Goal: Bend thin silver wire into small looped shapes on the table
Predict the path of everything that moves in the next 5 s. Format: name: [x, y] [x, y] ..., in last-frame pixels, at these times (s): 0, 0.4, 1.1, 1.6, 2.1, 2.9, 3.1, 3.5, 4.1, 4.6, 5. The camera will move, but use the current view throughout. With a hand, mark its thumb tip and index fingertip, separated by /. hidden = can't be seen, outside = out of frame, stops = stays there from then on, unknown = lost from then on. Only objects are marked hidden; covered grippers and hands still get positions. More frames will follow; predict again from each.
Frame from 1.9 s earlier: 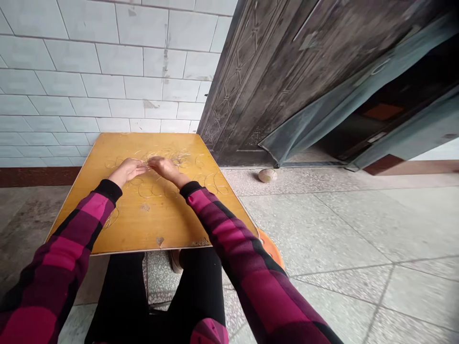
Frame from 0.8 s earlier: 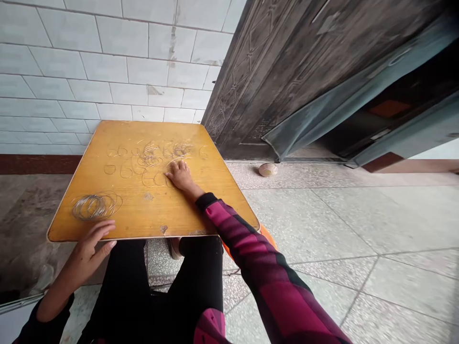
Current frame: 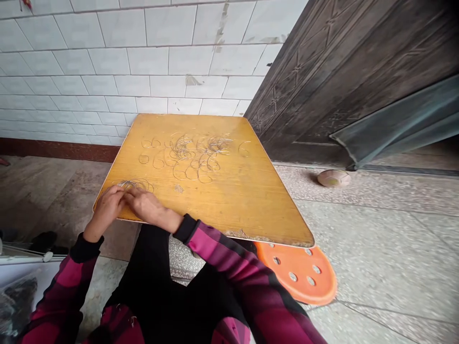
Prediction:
thin silver wire piece: hidden hidden [122, 178] [139, 177] [204, 194] [199, 200] [196, 203] [190, 205] [209, 192] [208, 178] [204, 174]
left hand: [122, 198]/[126, 198] [126, 200]/[113, 180] [109, 176]/[112, 176] [132, 158]/[134, 157] [207, 180]/[205, 183] [183, 168]/[181, 168] [180, 167]/[178, 168] [171, 162]/[170, 164] [209, 187]/[206, 187] [211, 185]/[207, 187] [206, 183]/[206, 189]
right hand: [131, 201]/[126, 199] [130, 199]/[132, 201] [138, 196]/[137, 201] [145, 193]/[142, 193] [202, 206]/[201, 205] [228, 219]/[225, 218] [221, 226]/[220, 225] [222, 231]/[220, 231] [227, 209]/[226, 208] [221, 194]/[214, 186] [217, 190]/[206, 182]

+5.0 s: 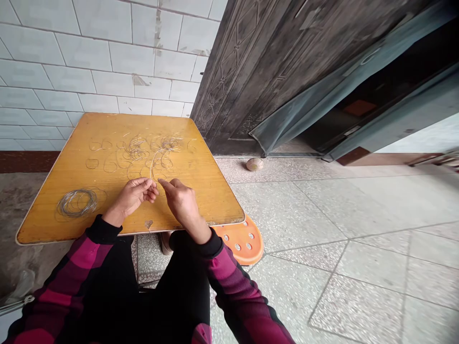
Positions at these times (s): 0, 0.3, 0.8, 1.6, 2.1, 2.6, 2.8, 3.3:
thin silver wire piece: [152, 173] [153, 174] [153, 175] [155, 176] [153, 176] [154, 176] [155, 176] [193, 169]
left hand: [153, 182]/[155, 188] [153, 184]/[155, 193] [155, 186]/[155, 192] [158, 187]/[157, 196] [155, 186]/[157, 192] [150, 182]/[152, 187] [153, 183]/[155, 189] [159, 188]/[159, 188]
right hand: [167, 187]/[156, 180] [166, 191]/[153, 183] [162, 185]/[155, 184] [164, 186]/[159, 186] [163, 184]/[159, 184] [159, 190]/[156, 184] [162, 189]/[158, 185] [196, 171]/[194, 170]

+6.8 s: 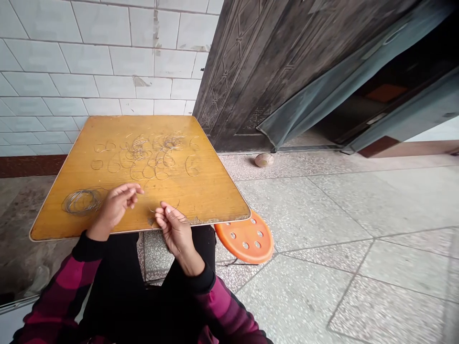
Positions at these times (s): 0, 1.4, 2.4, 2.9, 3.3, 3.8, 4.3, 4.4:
thin silver wire piece: [149, 203] [160, 214] [157, 206] [151, 170] [149, 168] [149, 163] [154, 166] [154, 166]
left hand: [137, 190]/[140, 188] [160, 224]/[159, 229] [155, 196]/[151, 199] [154, 181]/[154, 183] [148, 171]/[149, 173] [150, 170]/[152, 177] [154, 175]/[153, 181] [154, 175]/[153, 181]
right hand: [165, 208]/[161, 204] [167, 196]/[164, 195] [166, 214]/[167, 203] [173, 191]/[174, 187] [168, 174]/[166, 170] [158, 174]/[151, 174] stops

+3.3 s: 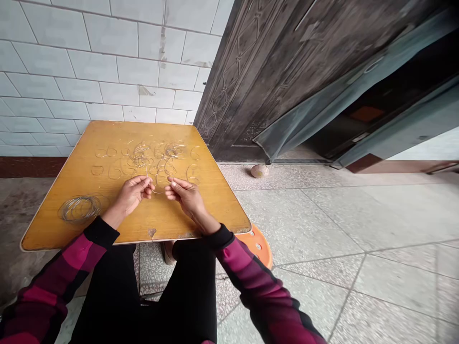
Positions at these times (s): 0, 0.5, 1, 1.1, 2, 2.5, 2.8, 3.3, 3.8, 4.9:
thin silver wire piece: [152, 177] [152, 172] [157, 174] [157, 174] [147, 171] [151, 172] [152, 173] [150, 171] [204, 173] hidden
left hand: [151, 180]/[151, 182] [153, 179]/[154, 186] [157, 184]/[155, 190] [157, 185]/[155, 190] [153, 182]/[154, 180] [153, 183]/[153, 181] [153, 184]/[152, 182] [154, 183]/[152, 180] [156, 186]/[154, 183] [66, 221]/[75, 218]
right hand: [171, 184]/[168, 179] [160, 183]/[153, 182] [160, 186]/[153, 185] [160, 185]/[153, 185] [163, 180]/[161, 179] [160, 182]/[159, 182] [160, 182]/[158, 182] [162, 180]/[161, 181] [211, 175]/[210, 178] [182, 181]/[179, 180]

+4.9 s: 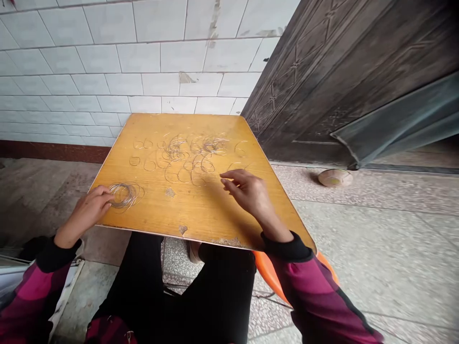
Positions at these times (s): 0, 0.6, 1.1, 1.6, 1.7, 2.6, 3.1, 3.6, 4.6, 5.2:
thin silver wire piece: hidden hidden [126, 186] [124, 178] [122, 174] [112, 168] [113, 167] [160, 183] [209, 193] [207, 194]
right hand: [224, 179]/[219, 178] [196, 187]/[190, 186] [137, 192]/[131, 189] [130, 185]/[131, 187] [130, 183]/[132, 186] [121, 188]/[124, 189] [127, 187]/[129, 191] [181, 201]/[179, 203] [216, 191]/[215, 181] [214, 181]/[212, 179]

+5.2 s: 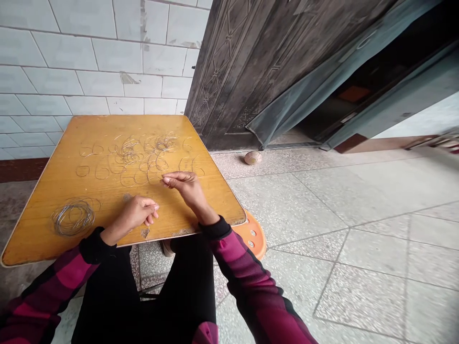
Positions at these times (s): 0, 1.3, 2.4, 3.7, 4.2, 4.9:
thin silver wire piece: [160, 193] [150, 199] [147, 177] [146, 178] [144, 178] [148, 177]
left hand: [160, 205]/[157, 216] [150, 190]/[148, 196] [150, 189]/[153, 194] [150, 192]/[151, 198] [151, 191]/[152, 194] [151, 192]/[153, 190]
right hand: [163, 180]/[162, 179] [158, 215]/[154, 214] [162, 194]/[154, 186] [160, 189]/[154, 190] [159, 193]/[156, 190] [157, 196]/[154, 188]

